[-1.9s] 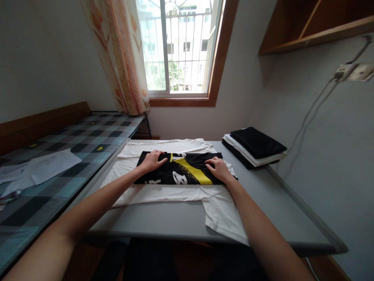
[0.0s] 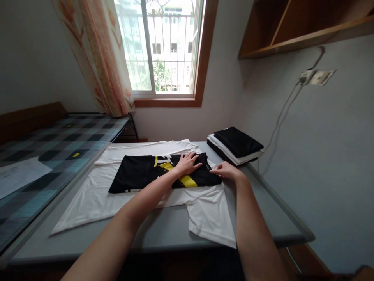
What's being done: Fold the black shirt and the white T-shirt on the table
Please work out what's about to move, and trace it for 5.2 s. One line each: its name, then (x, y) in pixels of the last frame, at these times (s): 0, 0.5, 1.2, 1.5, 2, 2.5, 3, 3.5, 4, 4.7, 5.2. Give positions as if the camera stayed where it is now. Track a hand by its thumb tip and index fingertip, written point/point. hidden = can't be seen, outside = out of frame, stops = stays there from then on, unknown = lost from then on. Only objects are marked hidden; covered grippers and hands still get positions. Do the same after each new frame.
black shirt with yellow and white print: (167, 172) (167, 171) (166, 171) (167, 170) (165, 171) (163, 172) (161, 171) (162, 172) (161, 171) (151, 172) (148, 172)
left hand: (202, 164)/(200, 156) (205, 177)/(206, 174) (200, 179)/(202, 176) (201, 179)/(203, 176) (205, 176)/(204, 164) (207, 178)/(206, 165) (204, 176)/(203, 172) (202, 173)/(203, 172) (198, 176)/(205, 174) (160, 179)/(164, 180) (154, 180)/(157, 181)
right hand: (208, 172)/(217, 175) (212, 179)/(219, 178) (209, 172)/(217, 174) (206, 170)/(218, 176) (204, 170)/(207, 171) (204, 157)/(203, 162) (204, 158)/(203, 156) (202, 155)/(201, 155) (201, 151)/(198, 147) (153, 155)/(155, 159) (150, 160)/(149, 156)

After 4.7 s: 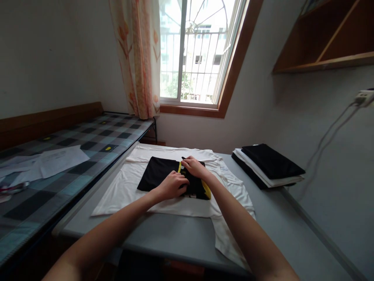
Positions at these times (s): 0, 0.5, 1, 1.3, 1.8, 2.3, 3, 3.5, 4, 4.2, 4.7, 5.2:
black shirt with yellow and white print: (176, 177) (174, 177) (174, 178) (175, 177) (175, 178) (175, 177) (181, 176) (180, 176) (180, 176) (181, 176) (185, 169) (188, 174)
left hand: (186, 187)/(189, 188) (180, 186)/(182, 188) (185, 190)/(188, 178) (186, 191)/(188, 177) (182, 183)/(182, 173) (186, 190)/(184, 173) (173, 176)/(172, 169) (157, 164)/(152, 163) unknown
right hand: (180, 161)/(180, 165) (176, 166)/(174, 161) (192, 174)/(189, 166) (190, 182)/(187, 170) (201, 173)/(202, 172) (199, 174)/(201, 171) (206, 172)/(205, 168) (206, 172)/(204, 169) (205, 173)/(203, 168) (206, 173)/(204, 168) (210, 167)/(209, 162) (209, 172)/(209, 165)

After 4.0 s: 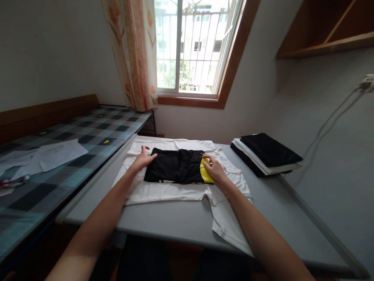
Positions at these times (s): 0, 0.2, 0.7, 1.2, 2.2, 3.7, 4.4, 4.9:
black shirt with yellow and white print: (179, 166) (180, 165) (183, 159) (187, 164) (190, 166) stops
right hand: (204, 162)/(202, 158) (204, 162)/(202, 158) (208, 157)/(207, 152) (208, 162)/(207, 155) (193, 168)/(190, 166) (199, 180)/(196, 179) (217, 160)/(218, 162) (213, 165)/(219, 169)

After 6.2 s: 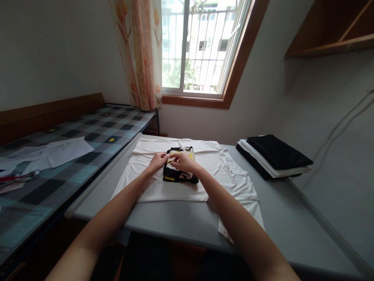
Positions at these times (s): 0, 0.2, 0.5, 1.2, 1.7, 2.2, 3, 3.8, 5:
black shirt with yellow and white print: (181, 166) (180, 165) (180, 165) (179, 164) (179, 164) (180, 165) (179, 164) (195, 163) (194, 163)
left hand: (170, 154)/(169, 159) (171, 156)/(167, 161) (172, 157)/(169, 161) (170, 156)/(167, 160) (177, 161)/(180, 154) (173, 159)/(170, 153) (168, 158)/(168, 147) (180, 165)/(177, 161) (183, 168)/(183, 159)
right hand: (169, 165)/(166, 163) (186, 156)/(184, 154) (185, 163)/(189, 153) (184, 164)/(183, 155) (179, 171)/(180, 158) (191, 162)/(194, 163) (189, 172)/(193, 168) (207, 157)/(211, 150) (191, 163)/(195, 155)

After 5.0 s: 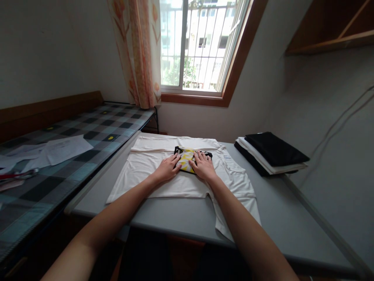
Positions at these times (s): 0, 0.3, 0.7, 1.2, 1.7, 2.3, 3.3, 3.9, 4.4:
left hand: (181, 165)/(181, 157) (181, 165)/(182, 157) (181, 165)/(182, 157) (181, 166)/(181, 157) (184, 170)/(187, 169) (186, 163)/(191, 159) (191, 158)/(188, 149) (185, 157)/(182, 149) (197, 173)/(199, 170)
right hand: (190, 161)/(194, 153) (191, 160)/(195, 152) (185, 165)/(188, 155) (194, 161)/(197, 153) (194, 161)/(195, 153) (193, 163)/(194, 155) (194, 158)/(196, 152) (207, 155)/(210, 154) (207, 157)/(210, 163)

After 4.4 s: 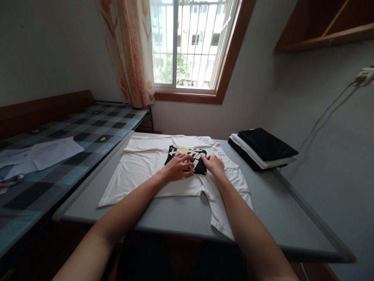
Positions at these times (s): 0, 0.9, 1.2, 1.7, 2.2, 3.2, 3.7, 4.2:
black shirt with yellow and white print: (186, 160) (186, 160) (186, 158) (186, 157) (187, 158) (256, 125) (263, 133) (269, 141)
left hand: (192, 171)/(194, 168) (194, 172)/(193, 171) (191, 163)/(192, 164) (191, 164)/(191, 165) (184, 156)/(182, 159) (174, 151)/(172, 157) stops
right hand: (202, 155)/(205, 161) (204, 155)/(205, 160) (206, 150)/(206, 163) (202, 151)/(198, 156) (198, 156)/(199, 152) (273, 116)/(277, 109) unknown

